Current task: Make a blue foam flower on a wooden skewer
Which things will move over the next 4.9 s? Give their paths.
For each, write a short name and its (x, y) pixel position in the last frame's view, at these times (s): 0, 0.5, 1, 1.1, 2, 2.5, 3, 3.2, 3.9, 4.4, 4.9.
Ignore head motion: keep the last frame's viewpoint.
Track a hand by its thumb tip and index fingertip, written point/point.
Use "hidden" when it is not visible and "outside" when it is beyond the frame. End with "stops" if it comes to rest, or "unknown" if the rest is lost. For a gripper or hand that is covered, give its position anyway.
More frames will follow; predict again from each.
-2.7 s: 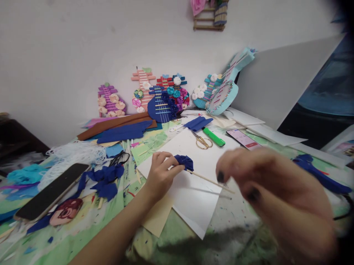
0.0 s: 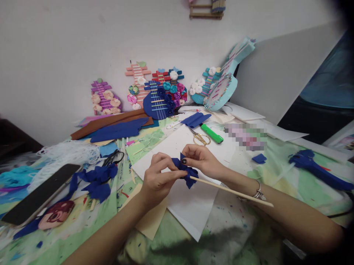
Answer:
blue foam flower on a wooden skewer: (188, 174) (187, 175) (185, 174) (185, 175) (182, 174) (181, 174) (181, 172) (181, 171) (181, 170) (178, 163) (170, 159)
left hand: (182, 172)/(190, 173) (183, 172)/(187, 172) (178, 166)/(178, 164) (179, 166)/(179, 165) (179, 161)/(177, 158) (178, 160)/(174, 158) (176, 159)/(173, 159) (175, 160)/(172, 159) (175, 160)/(172, 158) (169, 158)/(167, 153) (163, 154)/(161, 150)
right hand: (181, 161)/(185, 160) (181, 163)/(181, 161) (189, 162)/(181, 161) (187, 159)/(182, 162) (183, 163)/(182, 160) (185, 164)/(183, 160) (185, 161)/(182, 159) (183, 158)/(179, 157) (184, 159)/(183, 157) (188, 149)/(187, 145) (204, 132)/(211, 125)

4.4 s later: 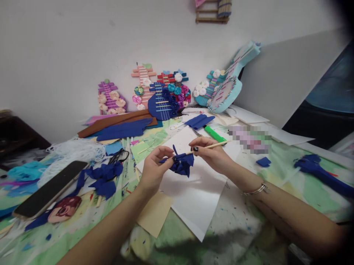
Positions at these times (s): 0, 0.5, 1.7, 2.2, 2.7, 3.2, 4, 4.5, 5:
blue foam flower on a wooden skewer: (183, 163) (174, 159) (189, 176) (189, 176) (189, 174) (188, 174) (189, 175) (187, 173) (183, 173)
left hand: (175, 158)/(172, 153) (168, 154)/(166, 150) (183, 172)/(184, 164) (181, 173)/(185, 165) (184, 168)/(185, 162) (187, 168)/(184, 164) (185, 166)/(181, 166) (185, 164)/(182, 164) (182, 162)/(178, 163)
right hand: (193, 150)/(192, 146) (208, 134)/(216, 127) (191, 163)/(188, 164) (193, 164)/(193, 168) (192, 164)/(193, 168) (190, 164)/(191, 168) (191, 166)/(191, 163) (189, 169)/(190, 168) (189, 165)/(192, 165)

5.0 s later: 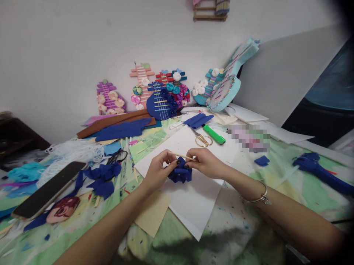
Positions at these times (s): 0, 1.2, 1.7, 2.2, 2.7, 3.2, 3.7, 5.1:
right hand: (187, 164)/(190, 165) (186, 164)/(187, 166) (187, 157)/(189, 160) (186, 156)/(188, 159) (186, 155)/(188, 158) (185, 157)/(186, 156) (186, 155)/(189, 156) (182, 160)/(191, 163)

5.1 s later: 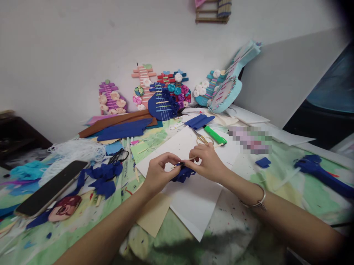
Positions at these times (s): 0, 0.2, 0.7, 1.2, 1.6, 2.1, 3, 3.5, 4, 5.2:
blue foam flower on a wooden skewer: (183, 173) (183, 173) (182, 172) (180, 171) (181, 176) (183, 181) (178, 170) stops
left hand: (180, 166)/(180, 162) (179, 166)/(180, 163) (181, 168)/(182, 164) (181, 162)/(182, 163) (181, 170)/(185, 169) (182, 175)/(185, 175) (180, 168)/(177, 166) stops
right hand: (183, 161)/(192, 164) (183, 161)/(192, 164) (182, 162)/(192, 162) (182, 163)/(192, 160) (183, 167)/(189, 163) (185, 167)/(188, 166) (181, 166)/(182, 163) (183, 166)/(184, 169) stops

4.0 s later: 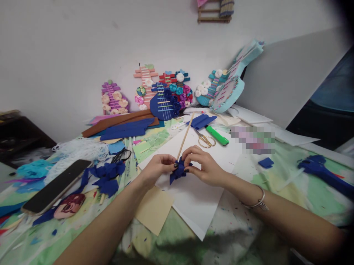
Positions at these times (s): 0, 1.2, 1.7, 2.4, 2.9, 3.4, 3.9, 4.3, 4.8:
right hand: (185, 167)/(188, 170) (186, 165)/(188, 168) (186, 165)/(188, 168) (186, 166)/(188, 168) (187, 165)/(189, 168) (187, 166)/(189, 168) (188, 163)/(187, 160) (189, 159)/(187, 156) (190, 156)/(188, 155)

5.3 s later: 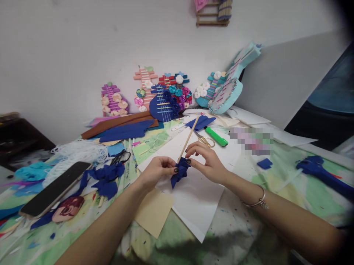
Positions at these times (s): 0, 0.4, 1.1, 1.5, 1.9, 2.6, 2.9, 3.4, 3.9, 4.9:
right hand: (188, 160)/(187, 159) (190, 161)/(189, 163) (194, 155)/(186, 157) (194, 154)/(188, 157) (193, 153)/(188, 157) (193, 154)/(188, 157) (193, 154)/(188, 158) (193, 155)/(187, 158) (194, 153)/(187, 156) (194, 153)/(188, 157)

